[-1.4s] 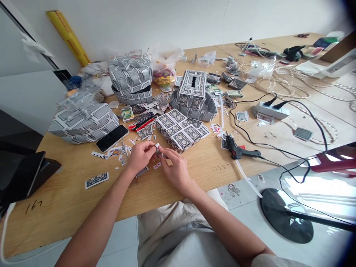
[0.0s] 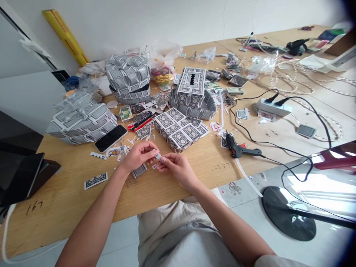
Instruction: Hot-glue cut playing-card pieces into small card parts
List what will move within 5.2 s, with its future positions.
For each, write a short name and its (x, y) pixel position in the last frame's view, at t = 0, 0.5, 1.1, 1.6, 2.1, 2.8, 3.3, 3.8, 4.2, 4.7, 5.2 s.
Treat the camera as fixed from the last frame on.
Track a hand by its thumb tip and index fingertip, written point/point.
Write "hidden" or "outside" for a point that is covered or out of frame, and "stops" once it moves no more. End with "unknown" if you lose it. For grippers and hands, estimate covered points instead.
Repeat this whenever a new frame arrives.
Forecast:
bent playing-card strip: (159, 156) (162, 157) (164, 157) (165, 159) (168, 159) (171, 158) stops
left hand: (160, 152)/(157, 153) (161, 153)/(157, 158) (163, 151)/(159, 160) (165, 155)/(165, 157) (167, 157)/(165, 160) (168, 158)/(168, 158) (170, 160)/(170, 158) (169, 159)/(169, 158) stops
right hand: (160, 157)/(158, 161) (164, 157)/(164, 163) (167, 158)/(166, 164) (165, 158)/(166, 170) (168, 161)/(168, 171) (172, 162)/(167, 158) (173, 161)/(169, 158) (172, 161)/(169, 159) (172, 161)/(169, 158) (172, 160)/(171, 155) (174, 158)/(173, 159)

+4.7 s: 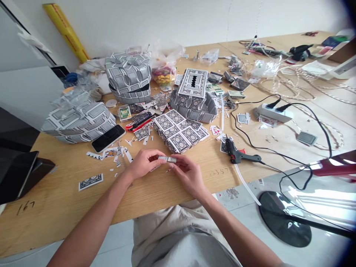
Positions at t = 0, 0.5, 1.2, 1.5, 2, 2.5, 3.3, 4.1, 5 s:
bent playing-card strip: (169, 159) (169, 160) (168, 161) (169, 163) (170, 166) (171, 168) (177, 170) (170, 170) (167, 178)
left hand: (166, 161)/(166, 159) (165, 162)/(164, 161) (165, 159)/(163, 163) (165, 159)/(165, 162) (168, 162)/(170, 163) (172, 164)/(168, 165) (176, 169)/(174, 169) (171, 170)/(167, 169) (167, 180)/(163, 176)
right hand: (169, 164)/(169, 158) (171, 161)/(170, 162) (170, 165)/(168, 165) (170, 167)/(169, 169) (166, 171)/(166, 160) (168, 171)/(170, 167) (171, 168)/(174, 172) (166, 169)/(162, 165) (157, 188)/(161, 175)

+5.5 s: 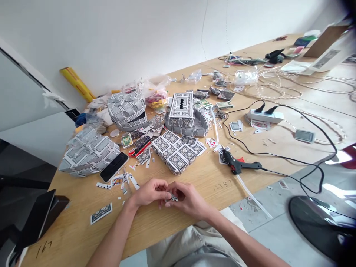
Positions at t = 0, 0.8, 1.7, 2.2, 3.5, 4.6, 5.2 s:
black hot glue gun: (237, 165) (237, 165) (237, 165) (237, 165) (237, 165) (133, 164) (112, 169)
bent playing-card strip: (173, 197) (170, 191) (172, 183) (172, 183) (172, 192) stops
left hand: (173, 196)/(169, 195) (168, 182)/(167, 187) (154, 168)/(156, 174) (166, 180)/(169, 182) (152, 169)/(152, 165) (136, 168)/(141, 170) (108, 171)/(111, 173)
right hand: (163, 205)/(167, 196) (171, 191)/(166, 184) (174, 183)/(171, 181) (171, 189)/(171, 179) (252, 166)/(239, 159) (156, 184)/(151, 185) (136, 187)/(140, 181)

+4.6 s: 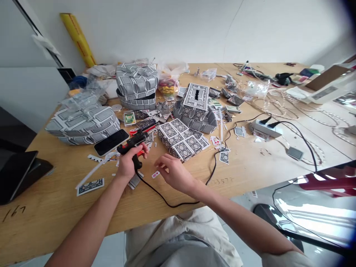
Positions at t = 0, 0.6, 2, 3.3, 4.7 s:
black hot glue gun: (132, 144) (111, 143) (132, 151) stops
four-of-clubs card strip: hidden (132, 162) (166, 147) stops
left hand: (143, 145)/(146, 149) (114, 140)/(112, 145) (143, 144)/(145, 157) stops
right hand: (157, 168)/(152, 167) (134, 167)/(138, 162) (163, 151)/(162, 157) (164, 151)/(166, 154) (163, 153)/(165, 155)

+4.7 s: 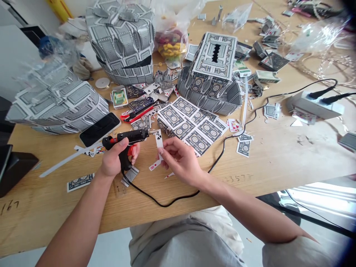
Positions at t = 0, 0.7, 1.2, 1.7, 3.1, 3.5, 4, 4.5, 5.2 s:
black hot glue gun: (125, 142) (123, 141) (122, 142) (124, 143) (127, 145) (127, 145) (128, 145) (112, 142) (108, 138)
four-of-clubs card strip: (160, 143) (161, 142) (162, 142) (162, 141) (165, 139) (166, 139) (166, 138) (167, 138) (157, 163)
left hand: (128, 138)/(134, 156) (126, 138)/(132, 155) (124, 138)/(132, 157) (126, 140)/(133, 158) (131, 143)/(135, 161) (132, 143)/(135, 161) (133, 144)/(136, 162) (103, 133)/(121, 155) (95, 117)/(112, 143)
right hand: (158, 150)/(162, 151) (160, 149)/(163, 150) (160, 148)/(164, 149) (160, 148)/(164, 148) (164, 144)/(166, 146) (164, 144)/(166, 146) (165, 143)/(167, 145) (166, 141)/(167, 145) (160, 160)/(156, 162)

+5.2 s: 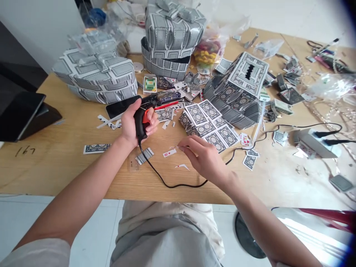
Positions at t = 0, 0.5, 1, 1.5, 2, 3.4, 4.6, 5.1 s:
right hand: (183, 147)/(178, 148) (178, 149)/(173, 153) (177, 150)/(172, 153) (177, 151)/(173, 154) (176, 151)/(173, 154) (172, 152)/(168, 156) stops

